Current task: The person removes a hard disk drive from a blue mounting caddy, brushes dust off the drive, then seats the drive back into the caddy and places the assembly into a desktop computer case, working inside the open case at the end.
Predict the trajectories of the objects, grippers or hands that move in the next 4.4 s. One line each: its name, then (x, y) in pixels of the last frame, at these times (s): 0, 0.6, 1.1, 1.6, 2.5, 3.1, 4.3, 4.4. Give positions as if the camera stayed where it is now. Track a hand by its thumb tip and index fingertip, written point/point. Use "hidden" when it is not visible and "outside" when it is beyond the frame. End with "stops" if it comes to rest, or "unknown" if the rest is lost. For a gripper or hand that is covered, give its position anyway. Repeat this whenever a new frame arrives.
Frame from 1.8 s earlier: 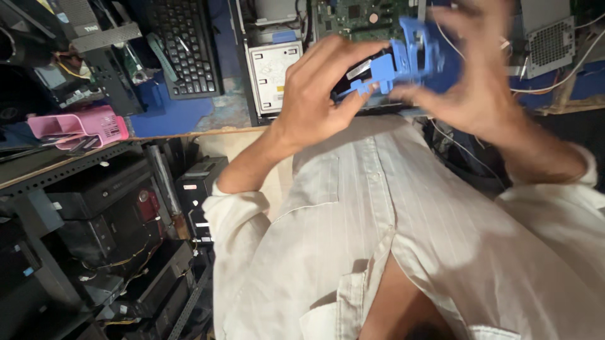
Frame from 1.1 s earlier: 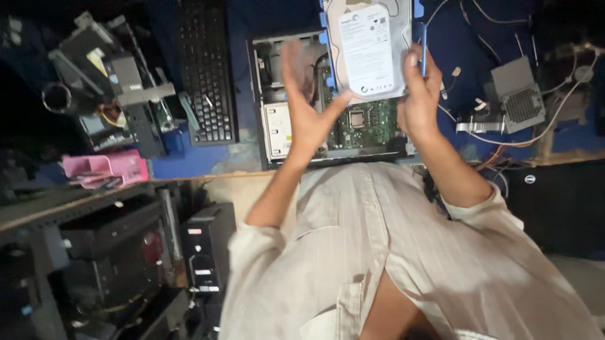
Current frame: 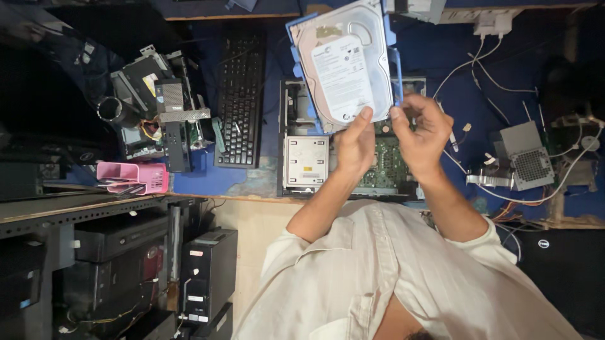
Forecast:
hard drive in blue caddy: (342, 66) (342, 64) (347, 66) (345, 69) (335, 111) (389, 171) (383, 193) (382, 194)
left hand: (367, 111)/(352, 84) (341, 121)/(345, 89) (360, 121)/(346, 84) (362, 112)/(350, 83) (385, 168)/(378, 139) (389, 170)/(397, 140) (378, 177)/(373, 157) (377, 178)/(371, 158)
right hand: (395, 108)/(403, 98) (423, 118)/(439, 120) (382, 126)/(395, 109) (383, 126)/(391, 113) (380, 111)/(384, 102) (392, 158)/(408, 141) (380, 188)/(395, 170) (379, 188)/(395, 171)

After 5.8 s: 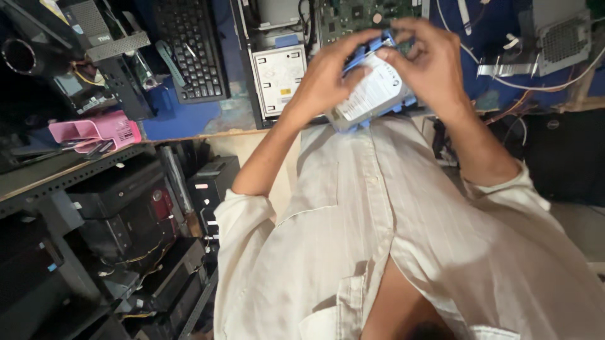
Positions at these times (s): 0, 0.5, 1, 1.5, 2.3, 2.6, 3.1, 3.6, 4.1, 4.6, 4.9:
hard drive in blue caddy: (372, 85) (382, 34) (403, 6) (382, 8) outside outside (390, 30) (404, 12) outside outside outside
left hand: (365, 72)/(375, 31) (353, 15)/outside outside outside outside (365, 28)/outside (384, 70)/(379, 6) (345, 33)/(339, 10) outside (345, 5)/outside (316, 21)/outside
right hand: (385, 55)/(397, 26) (393, 25)/outside outside outside (379, 34)/outside (389, 29)/outside (419, 36)/(432, 11) (463, 11)/outside outside outside outside

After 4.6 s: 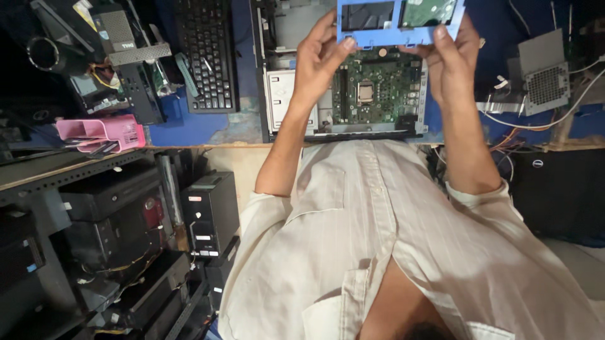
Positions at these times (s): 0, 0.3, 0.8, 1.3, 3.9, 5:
hard drive in blue caddy: (399, 14) (390, 33) (366, 29) (359, 36) outside (388, 37)
left hand: (353, 43)/(342, 6) (326, 54)/(330, 23) (318, 30)/(351, 21) (331, 45)/(331, 6) outside (329, 19)/(338, 14)
right hand: (441, 29)/(435, 13) (432, 34)/(441, 17) (401, 51)/(394, 39) (409, 38)/(398, 24) outside (436, 26)/(437, 24)

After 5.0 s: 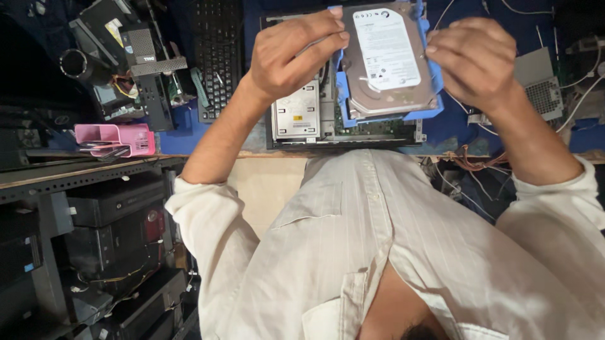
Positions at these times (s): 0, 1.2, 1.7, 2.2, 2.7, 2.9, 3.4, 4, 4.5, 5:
hard drive in blue caddy: (388, 59) (365, 82) (385, 60) (382, 49) (381, 58) (380, 58) (379, 53) (354, 100) (362, 121) (313, 127)
left hand: (334, 41)/(341, 36) (332, 53)/(338, 42) (322, 50)/(331, 39) (329, 32)/(330, 19) (339, 70)/(342, 71) (339, 69)/(338, 71) (339, 57)/(337, 53) (319, 99)/(343, 96) (361, 138)/(354, 119) (297, 124)/(295, 115)
right hand: (432, 51)/(433, 49) (408, 100)/(406, 92) (443, 66)/(436, 66) (449, 48)/(448, 37) (433, 30)/(427, 42) (431, 36)/(425, 41) (410, 56)/(413, 39) (389, 113)/(381, 100) (365, 151)/(370, 118) (357, 143)/(360, 129)

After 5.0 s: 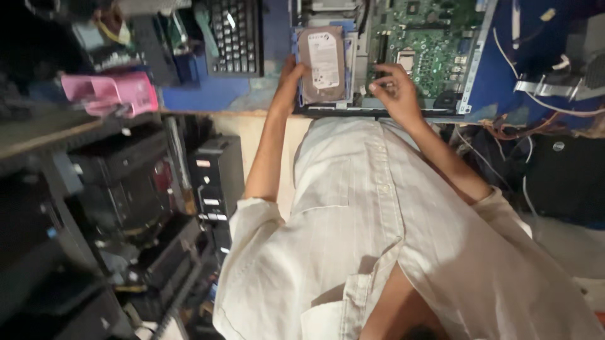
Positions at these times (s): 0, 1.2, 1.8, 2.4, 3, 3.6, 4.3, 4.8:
hard drive in blue caddy: (322, 64) (312, 79) stops
white and blue toothbrush: (516, 21) (516, 21) outside (353, 0) outside outside outside outside
left hand: (306, 61)/(302, 48) outside outside outside outside outside outside outside
right hand: (373, 86)/(377, 69) outside outside (363, 23)/outside outside outside outside outside

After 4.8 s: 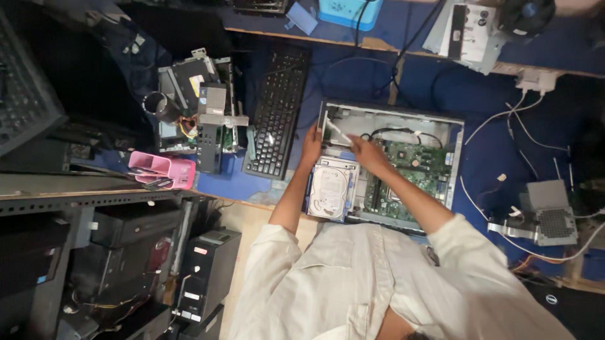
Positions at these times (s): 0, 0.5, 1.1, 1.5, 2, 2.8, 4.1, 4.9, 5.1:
white and blue toothbrush: (340, 133) (340, 138) (340, 129) (344, 134) (343, 117) (345, 135) (342, 129) (339, 148) (338, 147)
left hand: (325, 114)/(323, 102) (324, 113)/(322, 103) (325, 112)/(322, 102) (323, 115)/(320, 104) (323, 119)/(320, 108) (323, 119)/(321, 109) stops
right hand: (344, 140)/(337, 128) (343, 141)/(338, 130) (339, 132)/(335, 121) (341, 136)/(336, 120) (343, 114)/(339, 109) (345, 130)/(340, 132) (333, 125)/(329, 127) (334, 145)/(333, 146) (338, 144)/(332, 142)

